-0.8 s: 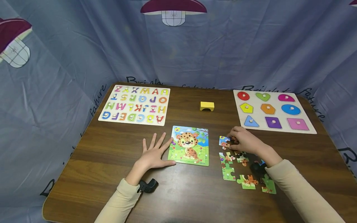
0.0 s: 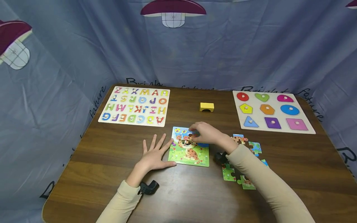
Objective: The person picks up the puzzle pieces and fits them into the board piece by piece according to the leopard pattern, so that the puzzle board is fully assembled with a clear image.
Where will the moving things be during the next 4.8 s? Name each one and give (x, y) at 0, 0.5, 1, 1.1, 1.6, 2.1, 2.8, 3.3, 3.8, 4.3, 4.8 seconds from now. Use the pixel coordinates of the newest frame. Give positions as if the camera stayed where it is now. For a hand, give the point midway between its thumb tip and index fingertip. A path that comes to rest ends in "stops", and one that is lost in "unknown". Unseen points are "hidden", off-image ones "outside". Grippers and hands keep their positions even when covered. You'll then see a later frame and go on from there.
blue corner jigsaw piece with bee: (187, 134) (180, 134) stops
leopard forehead jigsaw piece: (240, 139) (240, 139) (240, 139) (240, 139) (240, 139) (240, 139) (240, 139) (240, 139) (240, 138) (215, 132) (191, 134)
right hand: (194, 136) (186, 135) (186, 134) (186, 135) (186, 135) (188, 134) (248, 139) (247, 140) (248, 140) (222, 135) (196, 137)

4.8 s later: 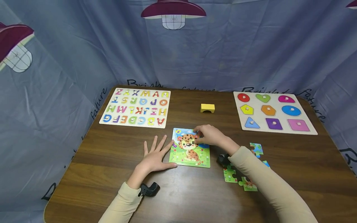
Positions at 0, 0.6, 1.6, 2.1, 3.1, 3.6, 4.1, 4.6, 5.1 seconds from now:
blue corner jigsaw piece with leaves: (257, 149) (257, 149) (257, 149) (257, 149) (256, 148) (245, 139) (203, 134) stops
right hand: (197, 138) (196, 137) (225, 134) (265, 147) (264, 149) (251, 140) (211, 134) (207, 137) (208, 138)

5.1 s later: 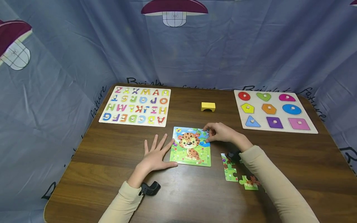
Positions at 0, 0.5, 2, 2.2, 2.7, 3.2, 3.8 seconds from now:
jigsaw edge piece with purple flower: (225, 159) (225, 159) (225, 159) (228, 158) (228, 157) (204, 148) (180, 144)
right hand: (208, 137) (208, 137) (236, 161) (236, 161) (236, 160) (212, 151) (188, 146)

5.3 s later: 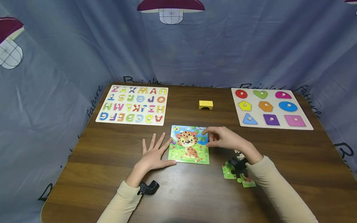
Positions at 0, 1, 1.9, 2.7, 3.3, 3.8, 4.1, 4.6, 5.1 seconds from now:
leopard face jigsaw piece: (239, 154) (241, 154) (219, 144) (190, 142) stops
right hand: (208, 142) (249, 156) (227, 146) (197, 145) (196, 145) (221, 143) (261, 149) (271, 163) (271, 164)

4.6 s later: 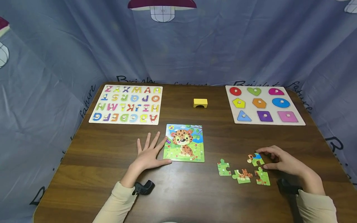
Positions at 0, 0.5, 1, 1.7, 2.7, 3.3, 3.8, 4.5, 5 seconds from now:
blue and green jigsaw edge piece: (256, 159) (256, 159) (238, 147) (195, 141) stops
right hand: (264, 159) (265, 160) (248, 150) (201, 142) (202, 144) (202, 144) (220, 150) (233, 174) (231, 174)

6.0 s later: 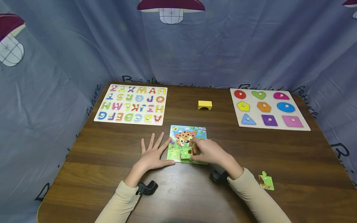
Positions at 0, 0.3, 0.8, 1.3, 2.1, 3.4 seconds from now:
green grass corner jigsaw piece: (186, 152) (178, 153) stops
right hand: (194, 155) (185, 156) (183, 156) (191, 155) (258, 163) (257, 178)

